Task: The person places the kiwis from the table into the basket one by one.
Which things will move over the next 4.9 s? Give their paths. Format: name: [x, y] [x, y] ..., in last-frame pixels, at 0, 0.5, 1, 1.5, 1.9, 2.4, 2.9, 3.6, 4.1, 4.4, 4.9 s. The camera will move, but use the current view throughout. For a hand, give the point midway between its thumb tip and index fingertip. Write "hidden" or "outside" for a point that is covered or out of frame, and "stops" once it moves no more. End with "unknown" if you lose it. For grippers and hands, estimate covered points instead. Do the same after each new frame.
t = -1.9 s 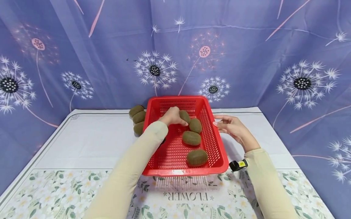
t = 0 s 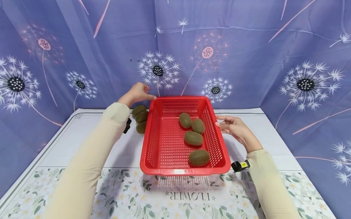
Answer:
brown kiwi: [141, 127] [141, 127] [141, 127] [141, 127] [141, 129] [143, 128] [140, 125] [139, 115] [143, 105] [153, 100] [171, 96]
left hand: [155, 93] [140, 109] [137, 122] [144, 125] [145, 127] [146, 129] [143, 127] [140, 117] [145, 107] [156, 101] [173, 98]

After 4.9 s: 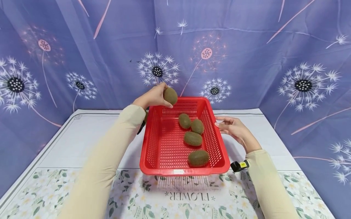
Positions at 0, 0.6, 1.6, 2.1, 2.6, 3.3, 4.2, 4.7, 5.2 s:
brown kiwi: [170, 96] [174, 106] [175, 118] [173, 121] stops
left hand: [172, 98] [176, 108] [174, 116] [175, 112] [173, 105] [149, 100] [142, 118] [141, 120] [139, 115]

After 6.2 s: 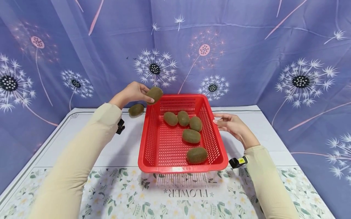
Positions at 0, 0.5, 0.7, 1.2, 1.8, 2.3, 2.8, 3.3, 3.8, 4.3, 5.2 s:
brown kiwi: [154, 96] [174, 99] [178, 101] [178, 115] [174, 126] [173, 130] stops
left hand: [154, 97] [174, 101] [178, 104] [177, 115] [173, 123] [172, 126] [170, 125] [170, 114] [153, 99] [136, 102] [136, 113]

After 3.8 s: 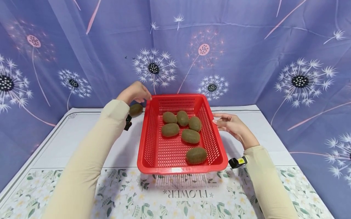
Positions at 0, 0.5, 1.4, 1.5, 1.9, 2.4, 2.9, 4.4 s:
brown kiwi: [135, 110] [135, 110] [136, 109] [136, 109] [136, 109] [135, 107] [136, 100] [172, 136]
left hand: [152, 99] [134, 102] [134, 113] [134, 112] [134, 113] [135, 110] [136, 103] [170, 137]

